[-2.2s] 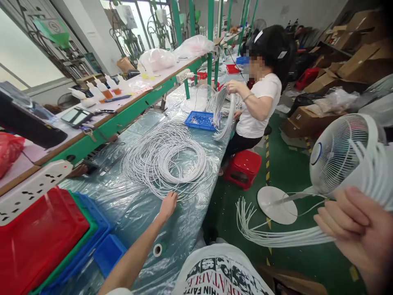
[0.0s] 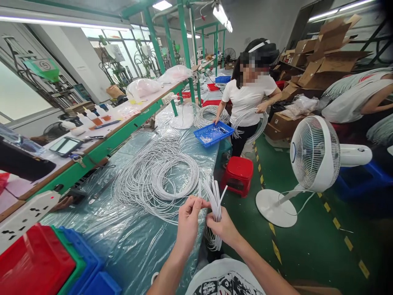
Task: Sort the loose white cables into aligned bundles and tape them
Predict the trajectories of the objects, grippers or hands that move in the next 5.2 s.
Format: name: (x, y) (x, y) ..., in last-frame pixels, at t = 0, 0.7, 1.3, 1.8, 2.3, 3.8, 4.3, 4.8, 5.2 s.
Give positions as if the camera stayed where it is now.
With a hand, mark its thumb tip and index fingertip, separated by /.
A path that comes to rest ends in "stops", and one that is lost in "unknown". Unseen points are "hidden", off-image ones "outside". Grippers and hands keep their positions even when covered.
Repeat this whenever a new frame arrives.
bundle of white cables: (216, 211) (208, 213) (206, 205) (290, 145) (306, 168) hidden hidden hidden (249, 193)
loose white cable: hidden hidden hidden hidden hidden hidden hidden (175, 209) (198, 226)
left hand: (201, 198)/(208, 208) (207, 204)/(207, 218) (215, 245)/(218, 215) (262, 227)/(251, 238) (287, 236)/(273, 237) (233, 233)/(233, 222) (177, 218)/(174, 216) (177, 212)/(181, 213) (215, 227)/(221, 232)
right hand: (202, 218)/(205, 216) (196, 225)/(204, 226) (196, 201)/(205, 215) (258, 143)/(280, 169) (293, 126)/(299, 148) unknown

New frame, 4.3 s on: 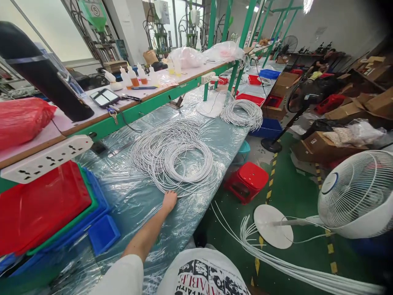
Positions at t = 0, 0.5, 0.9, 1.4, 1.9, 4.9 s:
bundle of white cables: hidden hidden (286, 213) (267, 212) (262, 212) hidden
loose white cable: hidden (183, 191) (209, 218) (233, 216) (230, 215) hidden
left hand: (181, 199)/(178, 196) (185, 194)/(187, 196) (228, 227)/(231, 233) (246, 216)/(245, 231) (239, 214)/(239, 227) unknown

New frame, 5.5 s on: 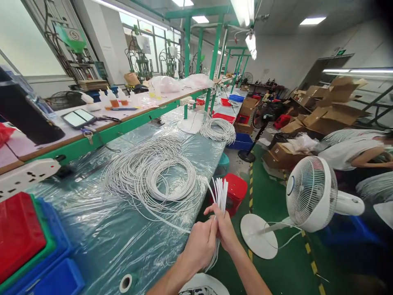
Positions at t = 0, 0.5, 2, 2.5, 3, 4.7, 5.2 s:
bundle of white cables: (220, 205) (227, 204) hidden hidden (285, 234) (385, 279) (318, 243)
loose white cable: (190, 232) (211, 226) hidden hidden hidden hidden hidden
loose white cable: hidden hidden hidden (157, 220) (170, 214) (248, 281) (257, 258)
left hand: (215, 219)/(220, 235) (217, 228)/(215, 238) (201, 227)/(201, 224) (170, 225)/(167, 222) (172, 215)/(176, 221) outside (257, 267)/(261, 252)
right hand: (213, 203)/(207, 214) (218, 199)/(219, 217) unknown

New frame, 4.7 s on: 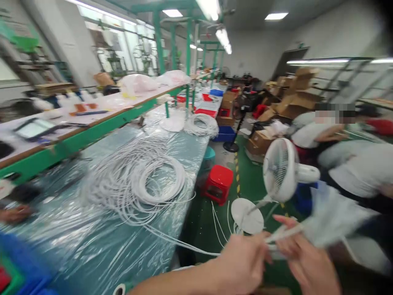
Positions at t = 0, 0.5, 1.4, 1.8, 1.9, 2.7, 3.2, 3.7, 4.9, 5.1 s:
bundle of white cables: (316, 225) (275, 210) (253, 203) (236, 206) (233, 207) (228, 198) (264, 259) (292, 236) (225, 203) (222, 203)
loose white cable: (224, 254) (232, 233) (217, 225) (223, 221) (222, 220) hidden hidden hidden hidden hidden
loose white cable: hidden hidden hidden hidden hidden hidden hidden (184, 201) (209, 226) (209, 224)
left hand: (271, 252)/(281, 257) (231, 241)/(236, 228) (216, 236)/(217, 250) (226, 221)/(231, 226) (224, 220)/(229, 223) (233, 233)/(229, 232) (253, 270)/(249, 263) (184, 208)/(183, 202) (204, 238)/(204, 245) (203, 231)/(206, 223)
right hand: (285, 220)/(274, 219) (261, 200)/(249, 201) (241, 194)/(230, 199) unknown

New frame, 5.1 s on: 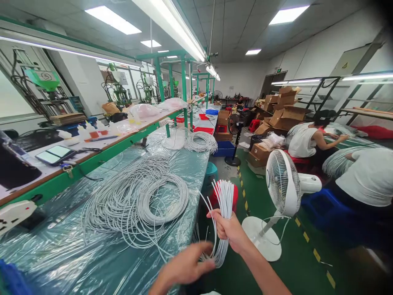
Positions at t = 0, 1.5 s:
bundle of white cables: (225, 215) (204, 226)
loose white cable: (215, 238) (194, 220)
left hand: (210, 246)/(212, 239) (197, 204)/(197, 216)
right hand: (211, 211)/(208, 218) (190, 235)/(196, 239)

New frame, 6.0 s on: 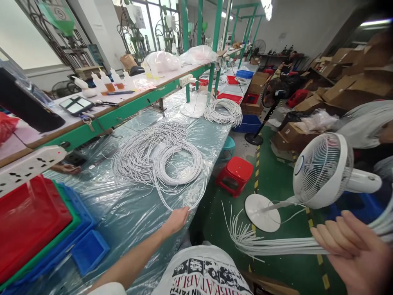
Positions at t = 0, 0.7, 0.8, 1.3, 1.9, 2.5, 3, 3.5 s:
bundle of white cables: (307, 246) (259, 195) (256, 196) (239, 202) (239, 204) (235, 203) (237, 203) (234, 200)
loose white cable: (181, 211) (229, 209) (230, 209) (221, 206) (224, 199) (220, 197) (221, 197) (221, 194)
left hand: (190, 211)/(188, 214) (230, 215)/(226, 227) (231, 217)/(227, 230) (217, 169)/(214, 158) (228, 183)/(226, 168) (223, 187)/(222, 178) (222, 189)/(225, 181) (226, 187)/(219, 196)
right hand: (330, 211)/(352, 245) (241, 188)/(230, 190) (239, 189)/(228, 192) (222, 197)/(217, 204) (224, 197)/(221, 204) (221, 195)/(220, 203) (222, 194)/(220, 201) (221, 196)/(215, 205)

